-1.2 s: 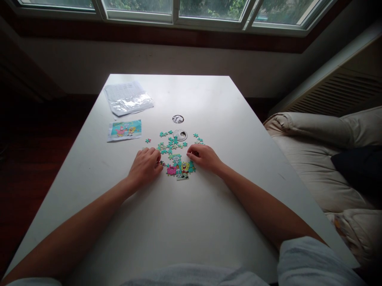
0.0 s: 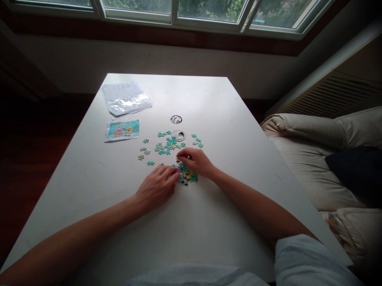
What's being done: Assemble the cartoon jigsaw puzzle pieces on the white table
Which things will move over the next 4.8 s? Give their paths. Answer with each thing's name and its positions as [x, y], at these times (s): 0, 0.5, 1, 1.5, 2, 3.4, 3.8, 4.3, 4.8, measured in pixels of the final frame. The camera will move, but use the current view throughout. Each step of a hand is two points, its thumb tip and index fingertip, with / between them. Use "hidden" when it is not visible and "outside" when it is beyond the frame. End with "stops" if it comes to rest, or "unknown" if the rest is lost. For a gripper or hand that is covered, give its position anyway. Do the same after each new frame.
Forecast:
pale green and pink puzzle piece: [161, 165] [161, 165] [161, 165] [162, 164] [164, 164] [170, 169] stops
left hand: [173, 184]/[182, 178] [174, 185]/[183, 178] [174, 186]/[183, 178] [170, 178]/[176, 174] [160, 166]/[165, 165] [168, 170]/[166, 170] [157, 162]/[160, 160] [142, 157]/[142, 157] [141, 162]/[141, 162]
right hand: [180, 158]/[178, 159] [180, 161]/[177, 163] [178, 162]/[178, 163] [178, 160]/[179, 160] [180, 157]/[180, 159] [174, 176]/[172, 172] [177, 168]/[176, 166] [179, 162]/[180, 161] [181, 159]/[181, 157]

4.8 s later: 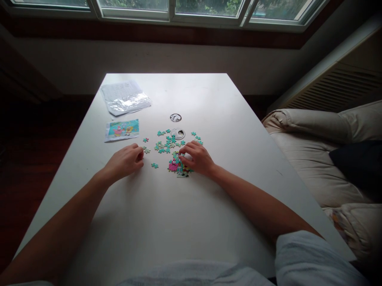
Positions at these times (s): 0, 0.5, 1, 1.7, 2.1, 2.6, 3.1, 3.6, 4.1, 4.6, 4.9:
pale green puzzle piece: [142, 158] [143, 155] [138, 152] [144, 157] [161, 160] [169, 162] [166, 164] [171, 173] hidden hidden hidden
left hand: [140, 161]/[140, 161] [142, 158]/[144, 157] [139, 155]/[140, 154] [141, 163]/[139, 162] [161, 161]/[162, 158] [168, 164]/[166, 164] [164, 166]/[166, 166] [167, 173]/[172, 173] [169, 176]/[172, 176] [169, 178]/[175, 176] [169, 178]/[177, 174]
right hand: [180, 157]/[180, 156] [185, 150]/[185, 149] [186, 148]/[185, 148] [185, 149]/[185, 149] [182, 153]/[181, 155] [171, 165]/[173, 165] [174, 168]/[176, 169] [174, 171]/[176, 172] [175, 171]/[176, 171] [180, 167]/[179, 169] [176, 171]/[178, 169]

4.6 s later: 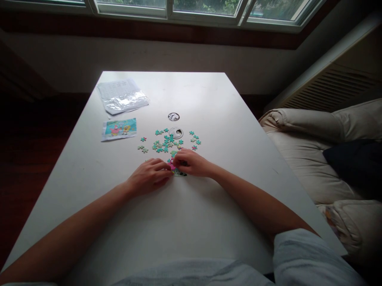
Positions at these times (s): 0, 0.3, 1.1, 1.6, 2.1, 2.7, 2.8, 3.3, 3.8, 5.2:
partly assembled cartoon jigsaw puzzle: [179, 168] [179, 167] [181, 164] [181, 163] [181, 163] [181, 160] [179, 162] [179, 162] [180, 163] [184, 159]
light green puzzle piece: hidden hidden [180, 147] [183, 147] [183, 146] [183, 148] [179, 152] [169, 165] [172, 167] hidden
left hand: [167, 177]/[174, 175] [167, 177]/[176, 174] [168, 177]/[176, 174] [168, 176]/[175, 174] [168, 176]/[175, 174] [165, 172]/[174, 167] [163, 167]/[169, 166] [162, 165]/[165, 165] [165, 171]/[171, 169] [167, 176]/[177, 169]
right hand: [179, 166]/[177, 168] [175, 170]/[176, 168] [184, 150]/[181, 147] [183, 150]/[186, 150] [184, 149]/[182, 146] [185, 147]/[185, 147] [181, 153]/[181, 153] [171, 166]/[170, 166] [178, 155]/[178, 158] [196, 137]/[195, 139]

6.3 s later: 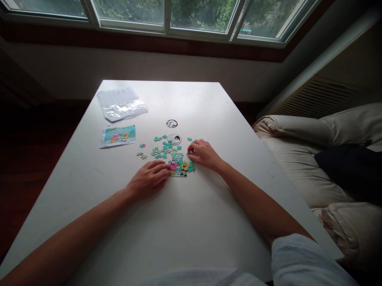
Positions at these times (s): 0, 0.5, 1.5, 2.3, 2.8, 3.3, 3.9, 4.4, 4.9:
teal puzzle piece with pink patch: [142, 145] [142, 145] [143, 148] [142, 154] [146, 156] [150, 158] [157, 162] stops
left hand: [165, 179]/[173, 174] [166, 184]/[176, 175] [142, 153]/[146, 151] [141, 153]/[145, 153] [143, 156]/[142, 155] [149, 162]/[152, 160] [157, 165]/[156, 162] stops

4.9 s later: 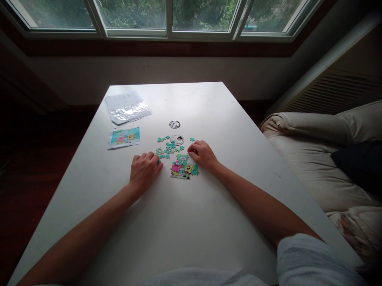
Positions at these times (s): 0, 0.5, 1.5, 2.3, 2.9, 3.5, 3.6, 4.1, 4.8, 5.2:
partly assembled cartoon jigsaw puzzle: [184, 168] [184, 168] [184, 168] [184, 168] [188, 173] stops
teal puzzle piece with pink patch: [159, 162] [158, 162] [156, 161] [171, 164] [178, 161] [178, 163] [179, 163] [178, 164] hidden hidden
left hand: [161, 163]/[158, 163] [159, 164]/[158, 162] [157, 164]/[156, 163] [168, 167]/[168, 165] [178, 191]/[184, 183] [177, 191]/[184, 185] [177, 191]/[184, 185] [177, 190]/[184, 186] [174, 183]/[182, 173] [176, 184]/[183, 167]
right hand: [192, 152]/[189, 154] [192, 152]/[189, 154] [192, 152]/[190, 154] [174, 164]/[176, 165] [180, 160]/[182, 162] [179, 162]/[181, 164] [179, 162]/[181, 164] [179, 162]/[182, 163] [182, 158]/[182, 160] [198, 150]/[194, 151]

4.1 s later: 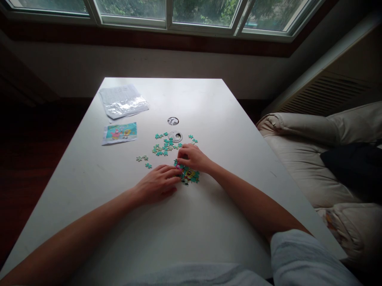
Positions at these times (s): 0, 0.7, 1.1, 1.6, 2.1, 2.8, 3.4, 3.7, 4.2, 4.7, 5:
partly assembled cartoon jigsaw puzzle: [186, 173] [186, 173] [186, 172] [183, 170] [180, 166] [186, 167] [190, 172] stops
pink puzzle piece with teal tips: [196, 149] [196, 149] [196, 149] [194, 151] [193, 150] [184, 154] [182, 157] [183, 156] [181, 154] [181, 155] [179, 158]
left hand: [175, 188]/[183, 183] [172, 181]/[180, 171] [174, 182]/[182, 164] [174, 181]/[180, 163] [165, 170]/[169, 164] [175, 190]/[182, 183] [175, 194]/[183, 187] [175, 193]/[184, 188] [174, 193]/[183, 187] [178, 198]/[185, 184] [178, 198]/[186, 185]
right hand: [177, 160]/[180, 161] [181, 156]/[181, 157] [197, 147]/[193, 148] [193, 152]/[193, 152] [193, 152]/[193, 152] [183, 156]/[181, 155] [181, 158]/[181, 157] [181, 157]/[183, 156] [182, 157]/[182, 153] [182, 155]/[182, 151] [180, 159]/[181, 158]

